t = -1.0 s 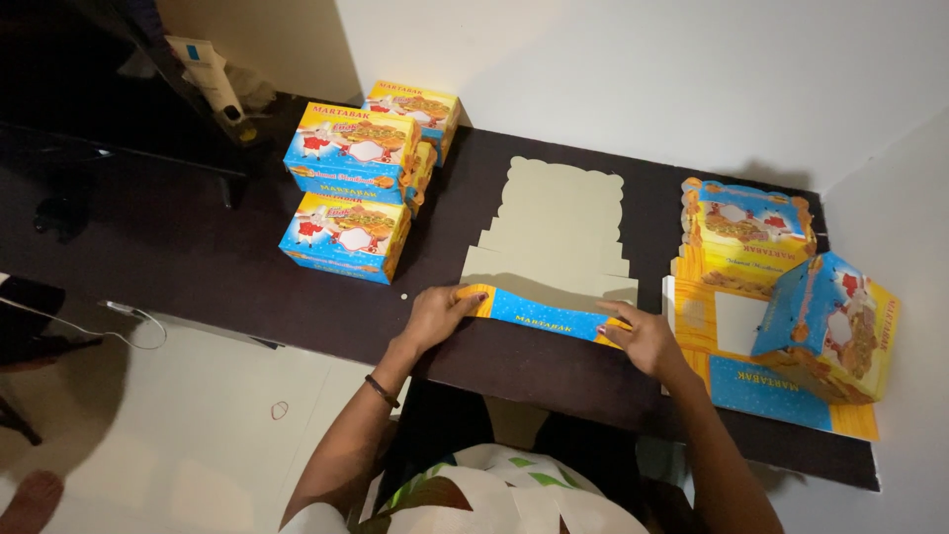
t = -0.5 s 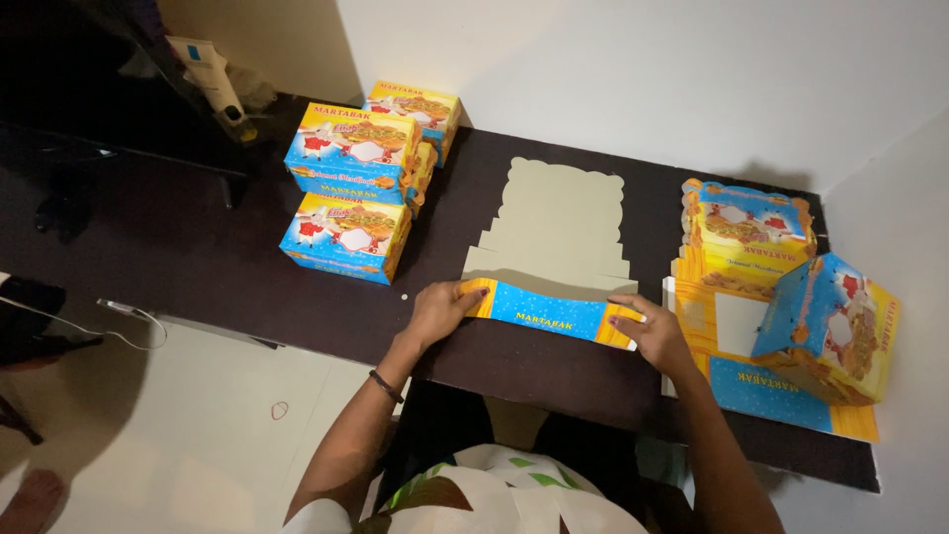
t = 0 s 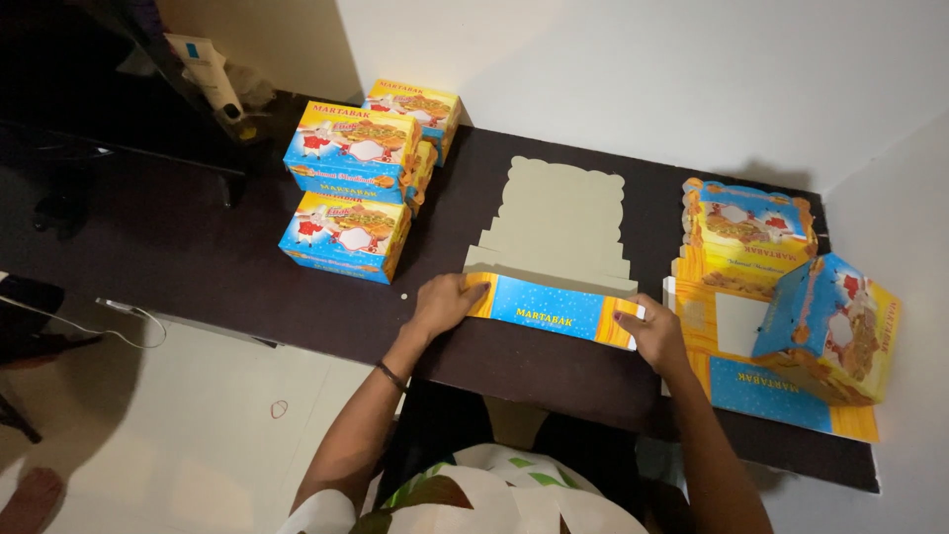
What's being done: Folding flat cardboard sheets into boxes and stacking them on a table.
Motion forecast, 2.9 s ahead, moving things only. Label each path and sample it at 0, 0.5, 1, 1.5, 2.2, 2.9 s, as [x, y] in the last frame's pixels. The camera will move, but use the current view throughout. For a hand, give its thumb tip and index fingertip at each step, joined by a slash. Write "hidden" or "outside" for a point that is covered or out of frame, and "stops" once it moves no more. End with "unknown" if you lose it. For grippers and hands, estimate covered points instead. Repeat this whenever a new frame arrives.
left hand: [483, 285]/[466, 304] [487, 287]/[469, 249] [555, 350]/[551, 298] [552, 353]/[544, 301] [551, 354]/[545, 303] [533, 343]/[513, 292]
right hand: [618, 318]/[618, 311] [617, 316]/[621, 308] [615, 313]/[622, 304] [622, 314]/[629, 292] [546, 358]/[558, 312] [558, 359]/[582, 314]

